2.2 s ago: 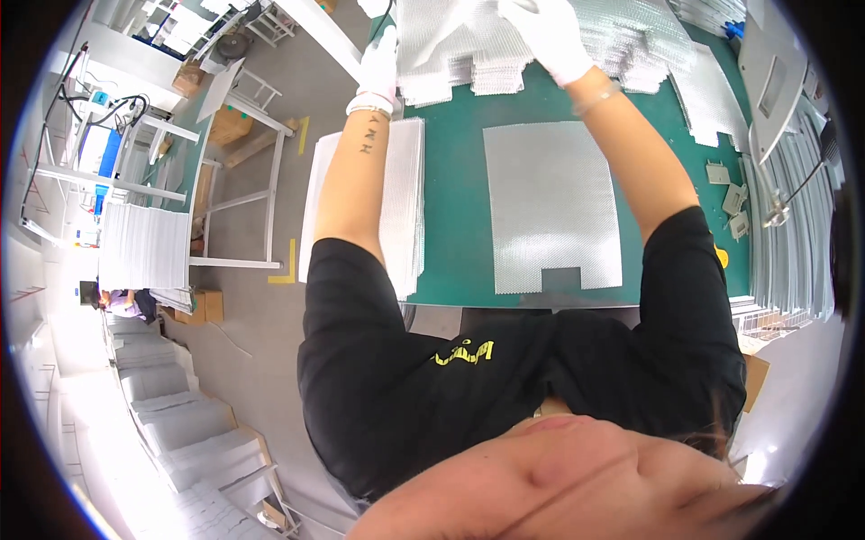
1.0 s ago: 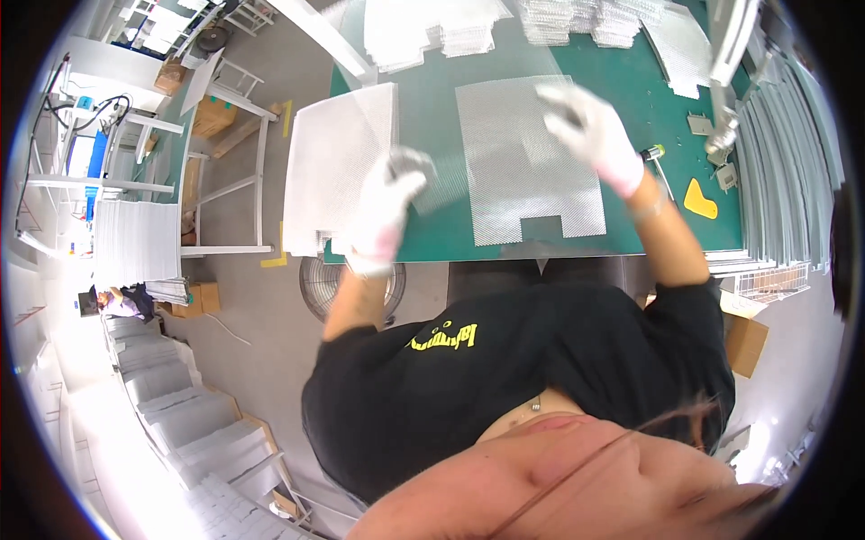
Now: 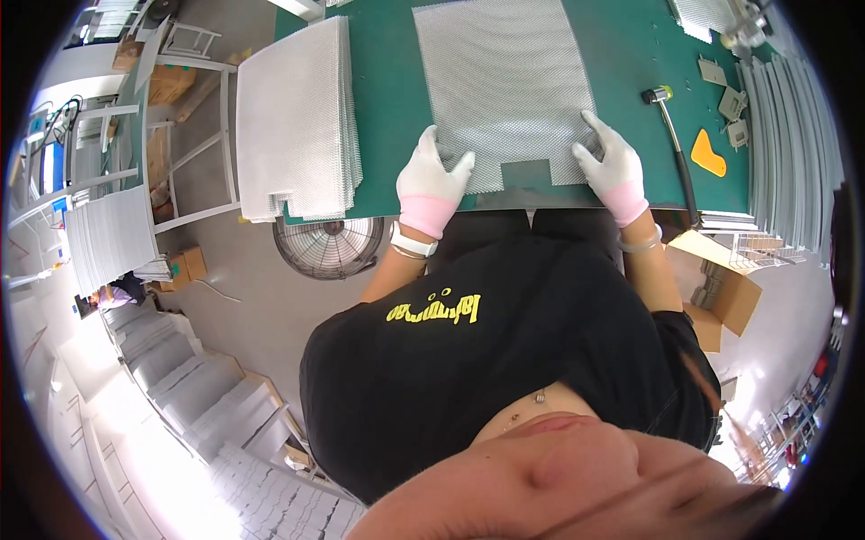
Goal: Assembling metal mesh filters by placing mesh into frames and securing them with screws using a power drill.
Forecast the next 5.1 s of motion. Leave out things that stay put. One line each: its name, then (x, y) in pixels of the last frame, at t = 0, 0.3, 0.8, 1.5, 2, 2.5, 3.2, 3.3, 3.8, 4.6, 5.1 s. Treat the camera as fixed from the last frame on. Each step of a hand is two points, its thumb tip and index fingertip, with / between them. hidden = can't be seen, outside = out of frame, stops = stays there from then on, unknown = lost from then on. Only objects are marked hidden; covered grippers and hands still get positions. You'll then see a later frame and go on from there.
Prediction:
notched metal mesh sheet: hidden hidden hidden hidden outside outside outside outside (475, 66) (506, 91) (505, 88)
left hand: (470, 155)/(429, 126) (473, 157)/(430, 127) (473, 160)/(432, 130) (483, 120)/(461, 84) outside outside unknown
right hand: (578, 146)/(585, 112) (584, 145)/(592, 109) (577, 150)/(584, 114) outside unknown

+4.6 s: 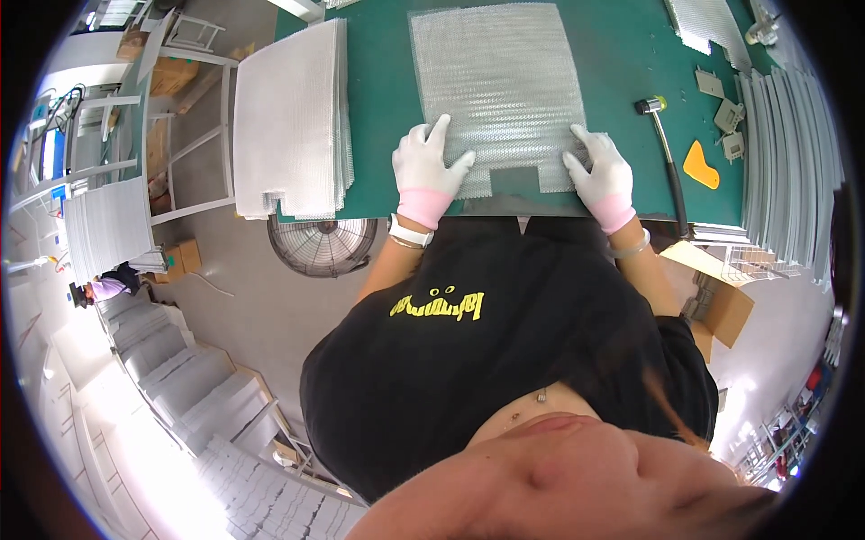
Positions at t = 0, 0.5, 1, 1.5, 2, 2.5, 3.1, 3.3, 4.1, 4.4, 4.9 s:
notched metal mesh sheet: hidden hidden outside outside (456, 68) (499, 90) (496, 95) (498, 94) (513, 90) stops
left hand: (470, 156)/(443, 119) (473, 156)/(445, 121) (455, 119)/(429, 80) (432, 147)/(420, 117) (419, 142)/(376, 111) (449, 130)/(412, 101) (448, 132)/(412, 102) (449, 132)/(413, 100) (433, 133)/(402, 92) (442, 133)/(416, 89) (468, 135)/(451, 91)
right hand: (569, 155)/(575, 127) (571, 154)/(577, 126) outside unknown

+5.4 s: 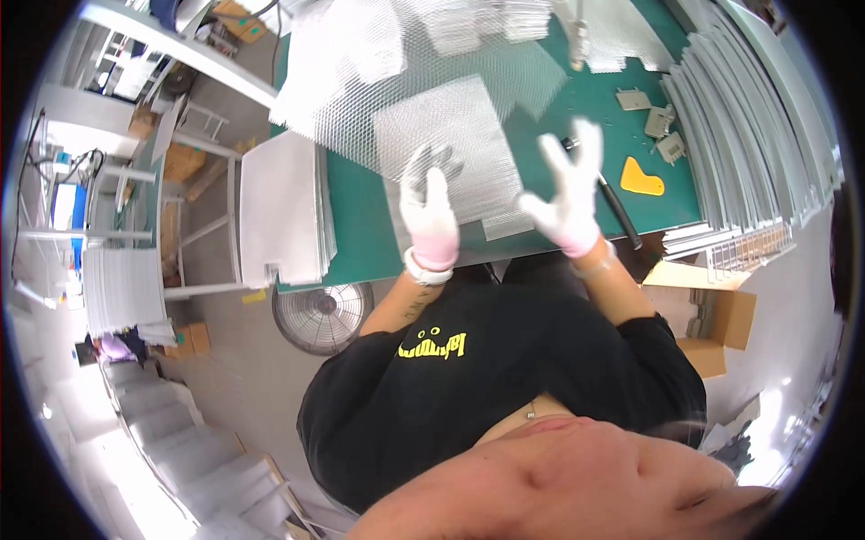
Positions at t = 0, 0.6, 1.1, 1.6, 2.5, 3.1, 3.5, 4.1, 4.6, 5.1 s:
notched metal mesh sheet: (412, 88) (437, 159) (444, 167) (449, 171) (460, 179) (461, 189) (461, 189) (461, 189) (464, 198) (463, 203)
gray plastic latch: (658, 123) (658, 123) (658, 123) (658, 123) (660, 116) (636, 100) (601, 158) (493, 302) (485, 274) (485, 277)
left hand: (439, 173)/(428, 146) (430, 216)/(394, 183) (434, 218)/(401, 189) (422, 216)/(405, 185) (425, 235)/(425, 208) (448, 313)/(449, 294) (448, 284)/(464, 279) (447, 260)/(456, 258) (451, 263)/(463, 262) (456, 268)/(466, 268)
right hand: (518, 189)/(552, 129) (516, 198)/(527, 148) (516, 202)/(523, 162) (515, 200)/(519, 164) (644, 120)/(652, 95) (616, 100)/(628, 68) (600, 115)/(620, 100) (502, 301)/(506, 289) (496, 264)/(489, 267) (493, 272)/(491, 267)

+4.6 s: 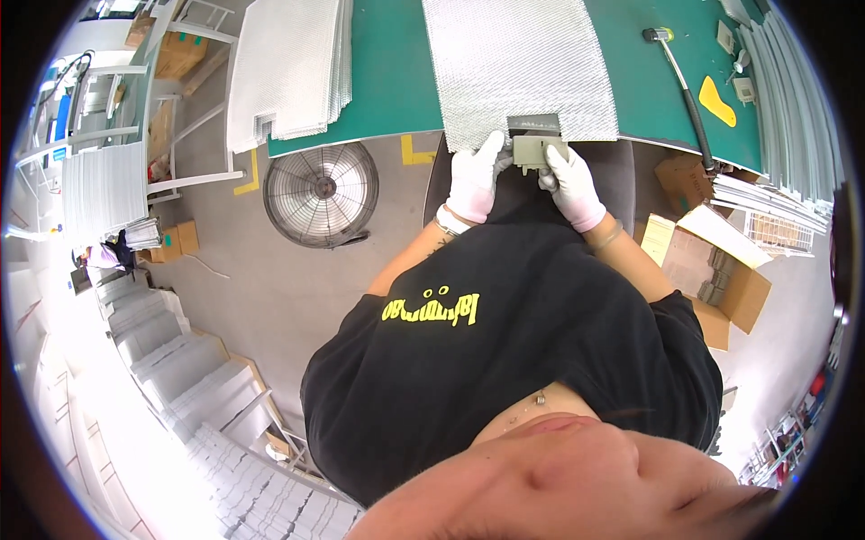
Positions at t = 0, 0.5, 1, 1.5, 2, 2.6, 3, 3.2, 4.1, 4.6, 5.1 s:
notched metal mesh sheet: (520, 61) (518, 67) (517, 72) (514, 71) (519, 62) (530, 92) (539, 76) (551, 71) (530, 13) (528, 14) (535, 22)
gray plastic latch: (538, 151) (539, 153) (536, 151) (532, 156) (537, 150) (589, 173) (563, 149) (528, 74) (528, 74) (528, 74) (569, 100)
left hand: (493, 135)/(506, 137) (498, 143)/(509, 145) (500, 142)/(514, 144) (520, 153)/(534, 161) (546, 108)/(560, 70) (582, 152)/(589, 104) (560, 121)/(574, 79) (559, 131)/(571, 80) (492, 22)/outside (477, 12)/outside (453, 13)/(448, 1)
right hand: (546, 146)/(536, 150) (542, 155)/(538, 151) (542, 151)/(536, 162) (570, 141)/(558, 148) (553, 140)/(531, 149) (594, 156)/(585, 154) (558, 141)/(528, 158) (568, 182)/(563, 177) (722, 208)/(720, 220) (675, 193)/(672, 195) (665, 188)/(657, 190)

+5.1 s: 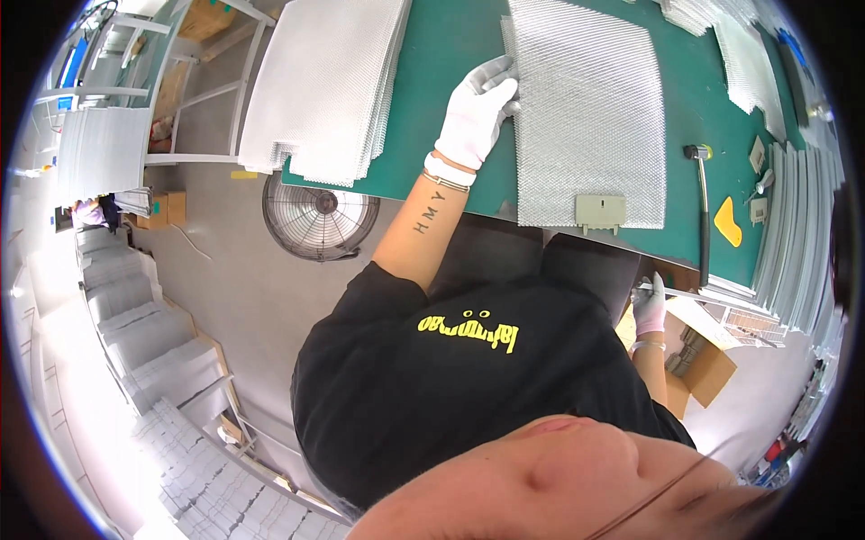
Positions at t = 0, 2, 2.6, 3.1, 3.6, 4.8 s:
notched metal mesh sheet: (589, 115) (601, 151) (601, 151) (609, 85) (606, 86) (682, 132)
gray plastic latch: (600, 211) (614, 232) (614, 232) (593, 149) (595, 150) (667, 261)
bent aluminum frame strip: hidden (571, 363) (569, 339) (563, 328) (570, 329) (625, 360)
left hand: (511, 80)/(505, 60) (497, 184)/(524, 171) (620, 219)/(637, 217) (649, 167)/(653, 152) (649, 152)/(655, 149) (554, 168)/(565, 105)
right hand: (656, 273)/(648, 273) (776, 211)/(769, 199) (636, 269)/(654, 239) (640, 234)/(645, 200) (637, 224)/(643, 192) (702, 223)/(695, 200)

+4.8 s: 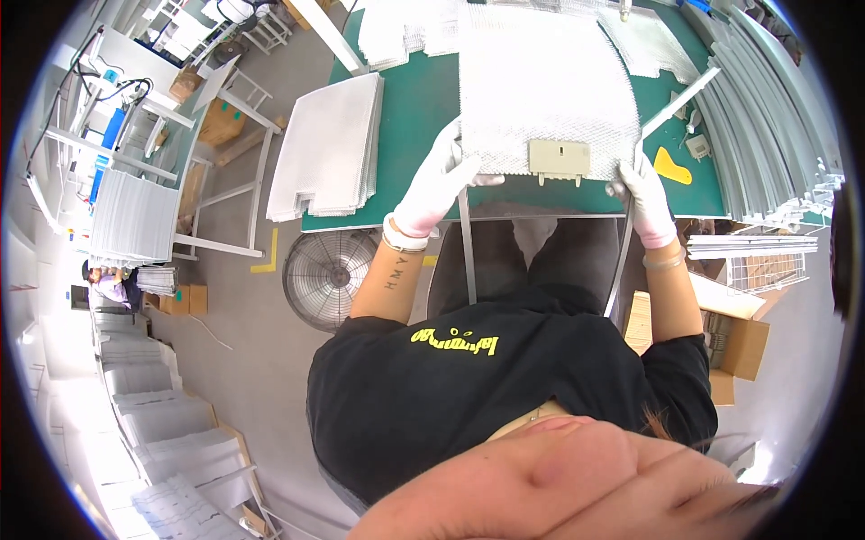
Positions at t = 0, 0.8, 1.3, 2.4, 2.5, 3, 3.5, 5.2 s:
notched metal mesh sheet: (547, 92) outside outside (541, 9) (546, 12) (548, 17) (536, 49) (562, 263)
gray plastic latch: (558, 158) (469, 91) (524, 96) (543, 95) (542, 99) (540, 107) (536, 106) (540, 161)
bent aluminum frame strip: (611, 300) (520, 208) (527, 164) (536, 153) (535, 156) (530, 158) (530, 152) (546, 173)
left hand: (478, 151)/(477, 116) (342, 131)/(341, 107) (464, 114)/(454, 99) (423, 60)/(424, 51) (425, 66)/(410, 42) (422, 73)/(402, 55) (454, 100)/(446, 89) (490, 218)/(515, 190)
right hand: (623, 160)/(614, 150) (575, 90)/(572, 71) (591, 99)/(592, 85) (648, 70)/(650, 68) (651, 73)/(651, 70) (658, 88)/(653, 77) (630, 95)/(633, 83) (783, 300)/(778, 291)

